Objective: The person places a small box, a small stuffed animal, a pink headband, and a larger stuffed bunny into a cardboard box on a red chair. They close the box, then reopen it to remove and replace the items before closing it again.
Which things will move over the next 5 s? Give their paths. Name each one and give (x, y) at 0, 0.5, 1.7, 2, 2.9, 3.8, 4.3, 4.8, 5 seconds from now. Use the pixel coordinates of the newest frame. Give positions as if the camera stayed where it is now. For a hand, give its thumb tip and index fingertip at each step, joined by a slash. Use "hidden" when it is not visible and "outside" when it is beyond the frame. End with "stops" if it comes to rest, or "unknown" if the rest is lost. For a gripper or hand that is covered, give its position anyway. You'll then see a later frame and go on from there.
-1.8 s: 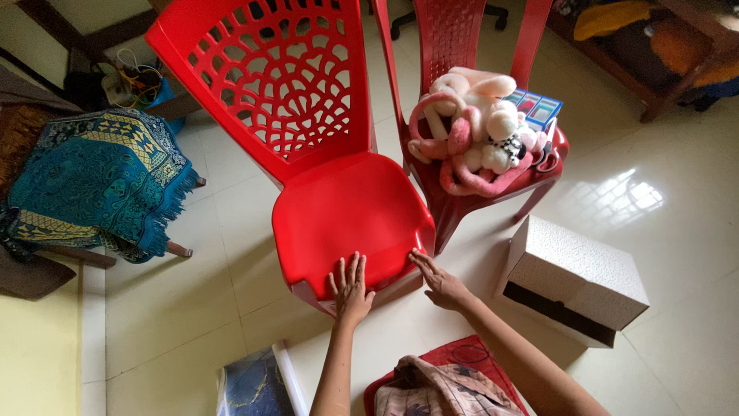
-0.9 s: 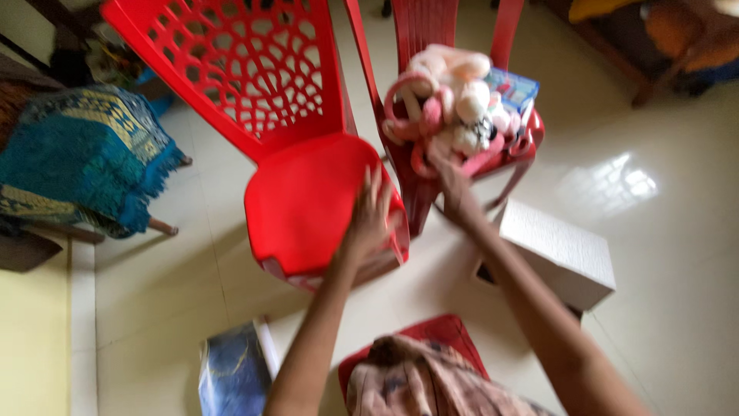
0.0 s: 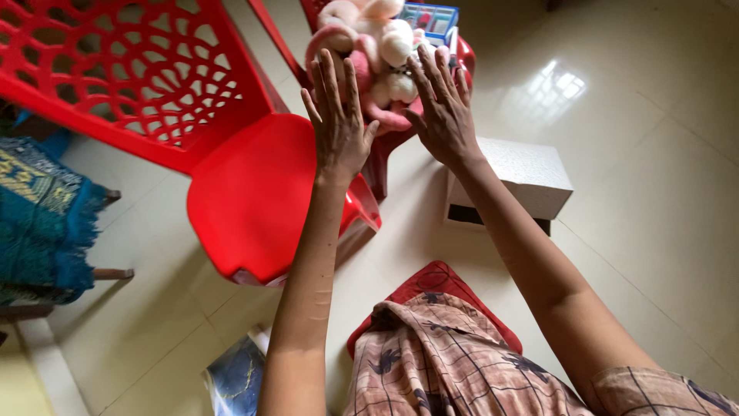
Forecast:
white speckled cardboard box: (509, 187) (509, 187) (503, 181) (500, 187) (487, 128) (218, 206) (236, 205) (250, 186) (254, 185)
left hand: (387, 121)/(346, 65) (427, 163)/(419, 112) (430, 251)/(439, 225) (431, 243)/(433, 236) (434, 251)/(435, 246) (239, 297)/(245, 309) (233, 307)/(218, 296) (202, 253)/(178, 242) (207, 254)/(175, 242)
right hand: (401, 111)/(417, 58) (463, 156)/(478, 115) (502, 194)/(501, 174) (521, 164)/(517, 150) (533, 69)/(534, 51) (77, 97)/(58, 92) (263, 149)/(236, 117) (327, 175)/(319, 150) (329, 172)/(323, 149)

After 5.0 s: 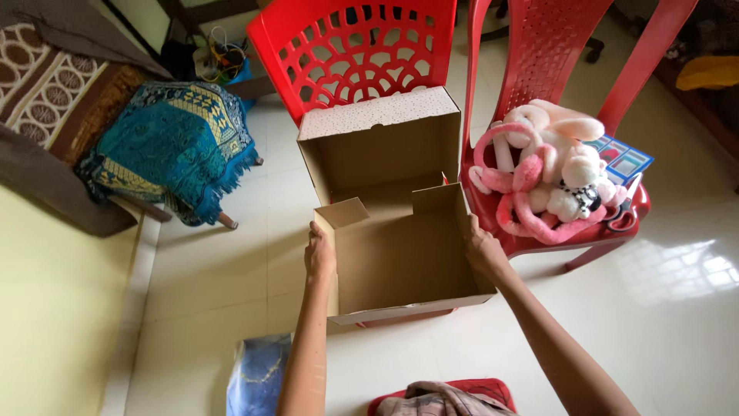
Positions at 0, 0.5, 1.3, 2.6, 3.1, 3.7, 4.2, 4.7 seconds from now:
white speckled cardboard box: (395, 213) (389, 212) (388, 204) (388, 204) (388, 202) (386, 196) (385, 195) (386, 207)
left hand: (324, 246)/(308, 222) (330, 236)/(314, 212) (327, 237)/(310, 206) (329, 208)/(327, 193) (337, 257)/(318, 226) (324, 275)/(314, 241) (306, 189)/(286, 171) (309, 172)/(310, 180)
right hand: (466, 237)/(472, 215) (464, 228)/(470, 210) (449, 198)/(446, 169) (452, 194)/(437, 165) (444, 236)/(447, 195) (463, 238)/(458, 202) (449, 145)/(466, 105) (442, 145)/(448, 120)

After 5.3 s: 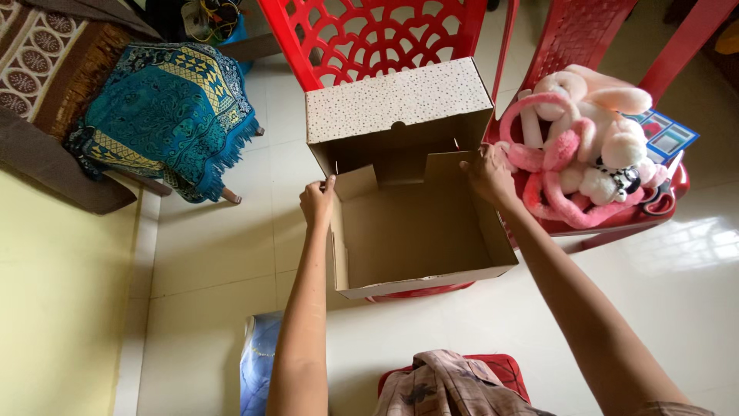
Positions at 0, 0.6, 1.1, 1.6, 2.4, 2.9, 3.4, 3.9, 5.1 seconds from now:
small blue picture box: (664, 135) (664, 135) (664, 135) (664, 135) (664, 135) (664, 135) (664, 135) (664, 135) (639, 141)
left hand: (332, 176)/(328, 187) (335, 185)/(328, 174) (335, 179)/(338, 175) (339, 180)/(337, 170) (341, 177)/(336, 166) (334, 229)/(321, 201) (352, 225)/(322, 202) (433, 236)/(422, 195) (433, 226)/(447, 203)
right hand: (465, 159)/(484, 141) (477, 174)/(491, 158) (473, 165)/(470, 154) (468, 158)/(470, 164) (465, 151)/(469, 150) (490, 201)/(498, 164) (481, 196)/(507, 162) (520, 224)/(549, 189) (633, 170)/(668, 130)

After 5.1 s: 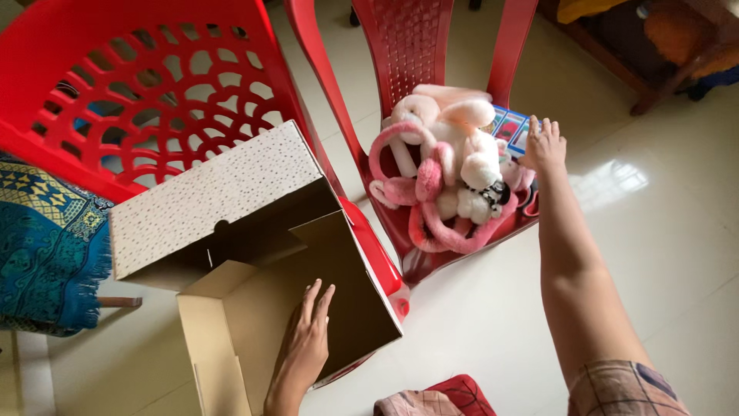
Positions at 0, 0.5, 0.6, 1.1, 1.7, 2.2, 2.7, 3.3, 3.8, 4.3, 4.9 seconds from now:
small blue picture box: (513, 131) (512, 110) (519, 107) (385, 281) (259, 336) (268, 366) (286, 366) (294, 379) outside stops
small black and white plush dog with glasses: (479, 201) (479, 201) (479, 201) (479, 201) (479, 201) (479, 201) (479, 201) (479, 201) (479, 201) (470, 201) (475, 227)
left hand: (324, 317)/(331, 285) (334, 307)/(335, 278) (334, 306)/(334, 276) (328, 279)/(331, 233) (234, 323)/(235, 303) (173, 349)/(192, 327) (229, 360)/(195, 330) (237, 360)/(193, 326) (265, 330)/(238, 309) (329, 312)/(319, 285) (297, 326)/(290, 305)
right hand: (520, 158)/(534, 112) (515, 139)/(534, 89) (521, 130)/(548, 86) (432, 286)/(428, 218) (313, 318)/(325, 247) (334, 297)/(334, 297) (333, 336)/(328, 300) (337, 339)/(311, 321) (374, 290)/(370, 284) (453, 222)/(458, 196) (470, 248)/(468, 203)

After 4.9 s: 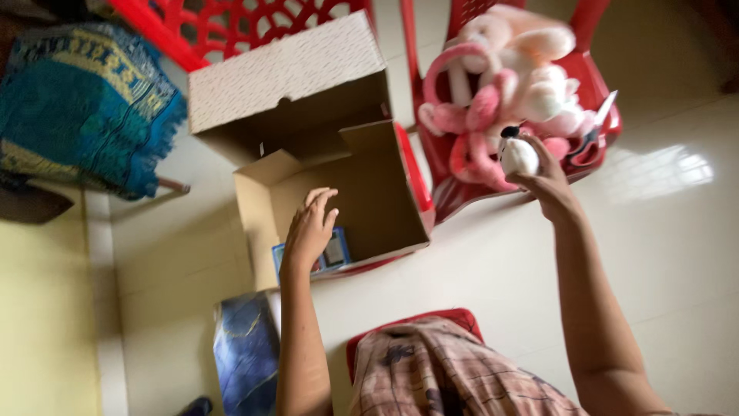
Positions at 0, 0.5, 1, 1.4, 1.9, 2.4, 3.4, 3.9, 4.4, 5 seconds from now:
small black and white plush dog with glasses: (518, 156) (348, 220) (347, 209) (347, 194) (343, 195) (341, 191) (364, 218) (374, 237) (365, 239) (354, 243)
left hand: (336, 208)/(333, 191) (343, 205)/(347, 193) (342, 210)/(340, 185) (338, 194)/(333, 175) (346, 198)/(330, 159) (344, 191)/(327, 150) (369, 215)/(356, 195) (328, 249)/(338, 216) (353, 239)/(353, 211) (421, 194)/(426, 150)
right hand: (508, 176)/(517, 136) (353, 258)/(345, 210) (356, 206)/(348, 171) (364, 233)/(349, 227) (373, 210)/(365, 197) (356, 230)/(375, 208) (356, 225)/(352, 188) (372, 237)/(365, 206) (363, 223)/(356, 201) (535, 137)/(556, 121)

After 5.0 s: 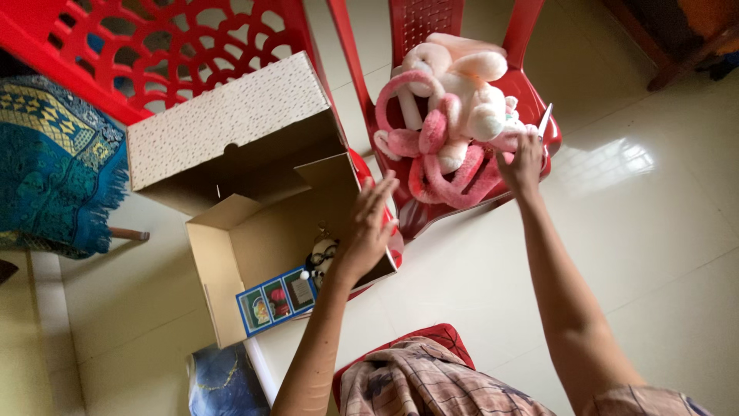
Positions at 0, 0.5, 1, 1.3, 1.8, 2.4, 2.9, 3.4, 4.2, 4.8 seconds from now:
small black and white plush dog with glasses: (324, 261) (324, 261) (324, 261) (324, 261) (324, 261) (324, 261) (324, 261) (343, 279) (361, 269) (375, 254)
small pink plush bunny: (512, 133) (517, 102) (407, 179) (262, 305) (298, 254) (342, 260) (334, 261) (327, 235) (332, 229) (301, 244)
left hand: (397, 221)/(395, 178) (439, 231)/(446, 196) (329, 176)/(361, 163) (313, 268)/(304, 230) (332, 249)/(334, 234) (359, 257)/(346, 237) (353, 291)/(344, 240) (349, 278)/(351, 242) (353, 271)/(354, 240) (315, 287)/(318, 283)
right hand: (495, 149)/(511, 132) (503, 117)/(542, 89) (445, 190)/(424, 163) (323, 248)/(284, 257) (339, 236)/(345, 183) (361, 259)/(337, 212) (353, 259)/(333, 215) (335, 230)/(323, 187) (340, 226)/(331, 189) (317, 234)/(310, 200)

